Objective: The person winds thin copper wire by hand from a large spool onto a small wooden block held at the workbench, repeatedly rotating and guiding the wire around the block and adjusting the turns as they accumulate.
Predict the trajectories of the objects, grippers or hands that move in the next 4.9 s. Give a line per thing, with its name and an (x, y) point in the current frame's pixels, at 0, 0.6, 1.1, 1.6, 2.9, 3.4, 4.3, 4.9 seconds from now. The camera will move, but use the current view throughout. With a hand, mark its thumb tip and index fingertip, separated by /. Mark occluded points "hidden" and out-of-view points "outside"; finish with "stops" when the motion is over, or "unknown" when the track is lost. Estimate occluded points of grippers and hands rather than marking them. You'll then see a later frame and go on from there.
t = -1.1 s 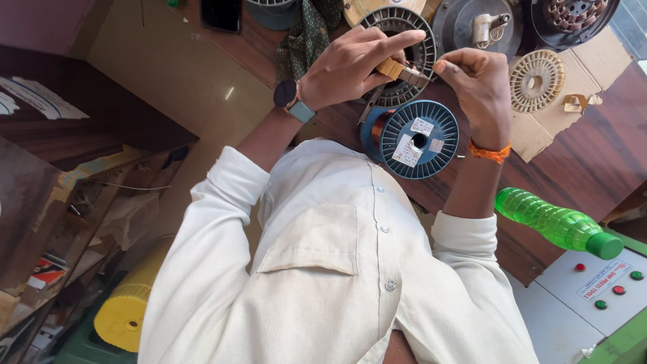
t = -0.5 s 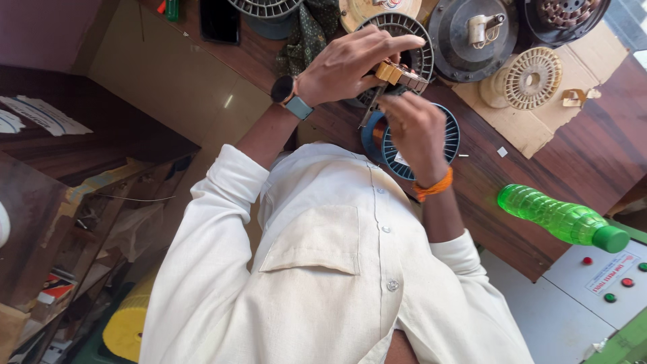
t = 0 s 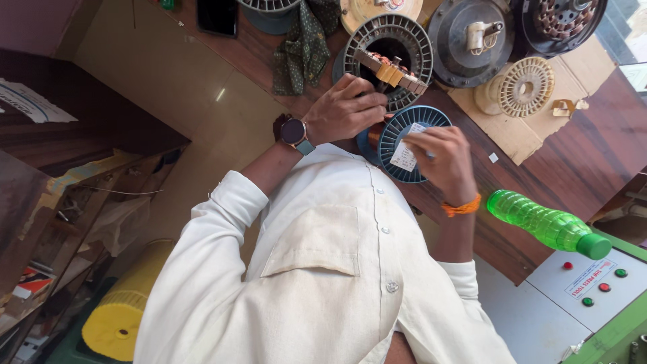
fan stator with small wooden block: (390, 72) (389, 68) (401, 64) (401, 76) (390, 73) (393, 80) (386, 81) (388, 77)
thin copper wire strand: (400, 138) (388, 102) (437, 39) (467, 73) (417, 115) (470, 85) (391, 124) (357, 157)
left hand: (381, 118)/(380, 112) (369, 100)/(370, 98) (386, 80)/(389, 80) (385, 90)/(387, 69) (372, 91)/(394, 34) (383, 95)/(386, 69) (370, 64)/(386, 75) (361, 145)/(363, 136)
right hand: (411, 145)/(407, 140) (405, 101)/(400, 111) (462, 21)/(456, 29) (511, 75)/(501, 81) (434, 129)/(426, 125) (523, 90)/(505, 86) (400, 147)/(395, 142) (368, 170)/(358, 161)

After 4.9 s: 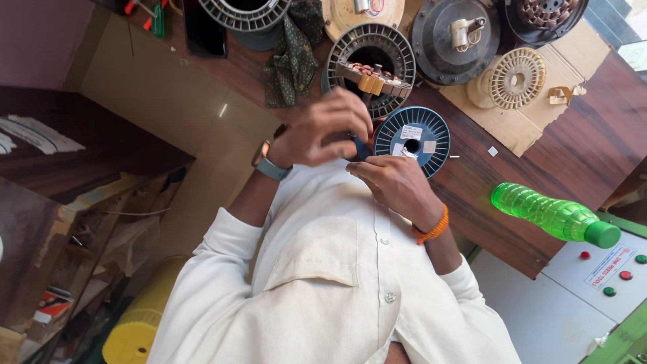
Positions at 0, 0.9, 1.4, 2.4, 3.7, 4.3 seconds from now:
thin copper wire strand: (352, 162) (417, 57) (425, 84) (365, 136) (416, 89) hidden
left hand: (352, 150)/(355, 141) (373, 86)/(373, 87) (370, 95)/(396, 36) (373, 135)/(365, 126) (362, 91)/(380, 73) (342, 81)/(329, 40)
right hand: (364, 174)/(354, 166) (444, 52)/(439, 53) (443, 79)/(438, 79) (371, 145)/(367, 140) (427, 91)/(426, 94) (478, 134)/(472, 131)

